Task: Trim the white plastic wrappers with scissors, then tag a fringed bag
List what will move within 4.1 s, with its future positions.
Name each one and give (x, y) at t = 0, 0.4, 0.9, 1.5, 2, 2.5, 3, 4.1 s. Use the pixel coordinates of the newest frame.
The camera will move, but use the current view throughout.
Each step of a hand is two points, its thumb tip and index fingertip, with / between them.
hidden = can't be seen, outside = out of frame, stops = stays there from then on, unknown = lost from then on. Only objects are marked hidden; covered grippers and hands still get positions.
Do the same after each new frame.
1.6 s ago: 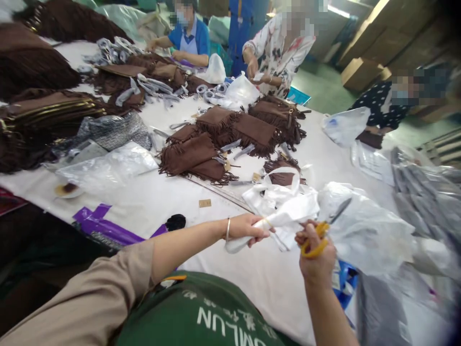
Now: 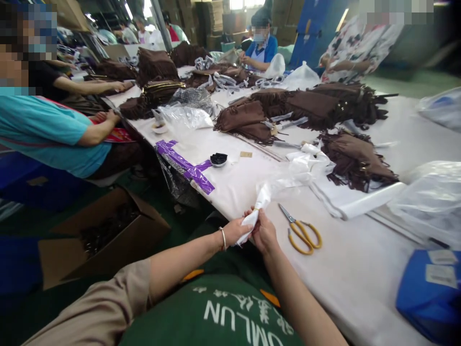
yellow-handled scissors: (299, 229) (299, 229) (299, 229) (293, 225) (302, 233) (260, 254) (257, 240) (259, 221)
left hand: (258, 226)/(254, 231) (250, 222)/(256, 231) (246, 214)/(254, 225) (236, 210)/(243, 223) (239, 216)/(238, 223) (234, 215)/(236, 225) (237, 215)/(236, 220) (242, 199)/(243, 207)
right hand: (260, 209)/(254, 209) (262, 211)/(253, 213) (248, 205)/(249, 212) (288, 230)/(293, 224) (296, 235)/(306, 234) (254, 246)/(250, 258) (249, 233)/(246, 243) (248, 217)/(251, 228)

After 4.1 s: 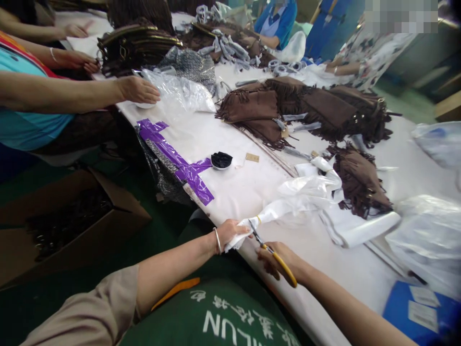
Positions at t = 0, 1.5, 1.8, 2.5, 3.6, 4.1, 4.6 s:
yellow-handled scissors: (271, 253) (263, 255) (272, 261) (286, 262) (274, 239) (277, 238) (273, 245)
bundle of white plastic wrappers: (288, 204) (285, 207) (290, 212) (295, 208) (293, 202) (292, 194) (295, 203)
left hand: (256, 229)/(255, 236) (249, 233)/(249, 240) (257, 233)/(257, 241) (265, 230)/(266, 240) (269, 221)/(265, 232) (268, 223)/(262, 232) (262, 235)/(258, 237)
right hand: (260, 250)/(262, 262) (254, 258)/(254, 267) (264, 264)/(256, 261) (274, 267)/(265, 263) (268, 243)/(270, 250) (269, 242)/(270, 250) (260, 248)/(268, 257)

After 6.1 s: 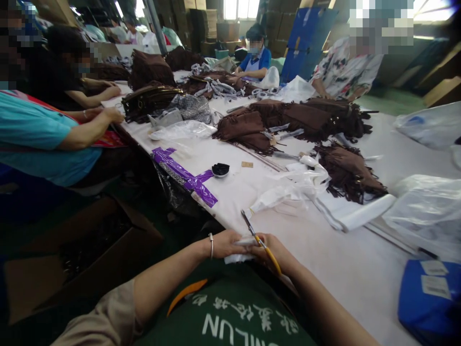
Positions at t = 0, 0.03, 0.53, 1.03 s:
yellow-handled scissors: (261, 243) (263, 241) (268, 266) (269, 270)
short white plastic wrapper cuttings: (240, 251) (238, 250) (232, 246) (233, 244)
left hand: (249, 253)/(247, 255) (246, 249)/(245, 252) (240, 240)/(242, 244) (242, 241)/(242, 245)
right hand: (250, 249)/(252, 249) (251, 246)/(253, 247) (254, 263)/(259, 266) (256, 262)/(265, 277)

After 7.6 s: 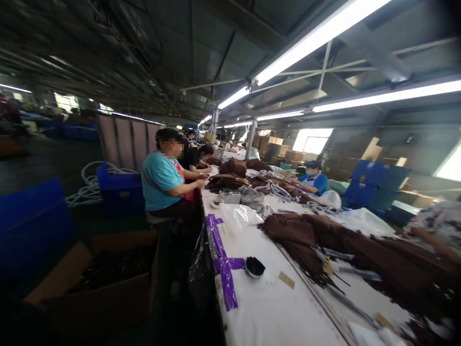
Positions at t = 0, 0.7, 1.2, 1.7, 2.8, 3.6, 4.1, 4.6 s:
bundle of white plastic wrappers: hidden (400, 335) outside outside outside outside outside outside
left hand: (255, 315)/(267, 319) (377, 342)/outside outside outside outside outside outside outside

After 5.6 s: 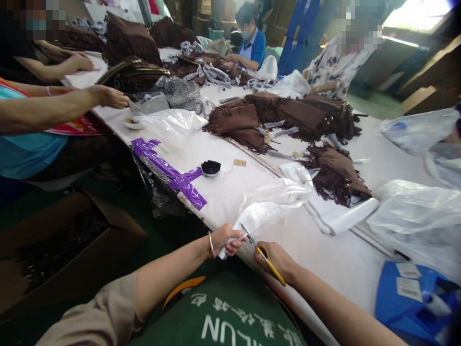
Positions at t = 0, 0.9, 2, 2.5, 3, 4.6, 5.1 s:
yellow-handled scissors: (264, 257) (274, 255) (268, 255) (267, 256) (267, 260) (258, 246) (248, 248)
left hand: (247, 235)/(245, 241) (251, 229)/(250, 237) (249, 231)/(247, 239) (248, 232)/(244, 242) (246, 231)/(242, 238) (236, 224)/(234, 235) (234, 225)/(234, 241)
right hand: (257, 255)/(259, 259) (266, 261)/(262, 262) (254, 244)/(258, 261) (251, 246)/(258, 263) (253, 255)/(260, 269) (241, 237)/(245, 255) (237, 239)/(240, 256)

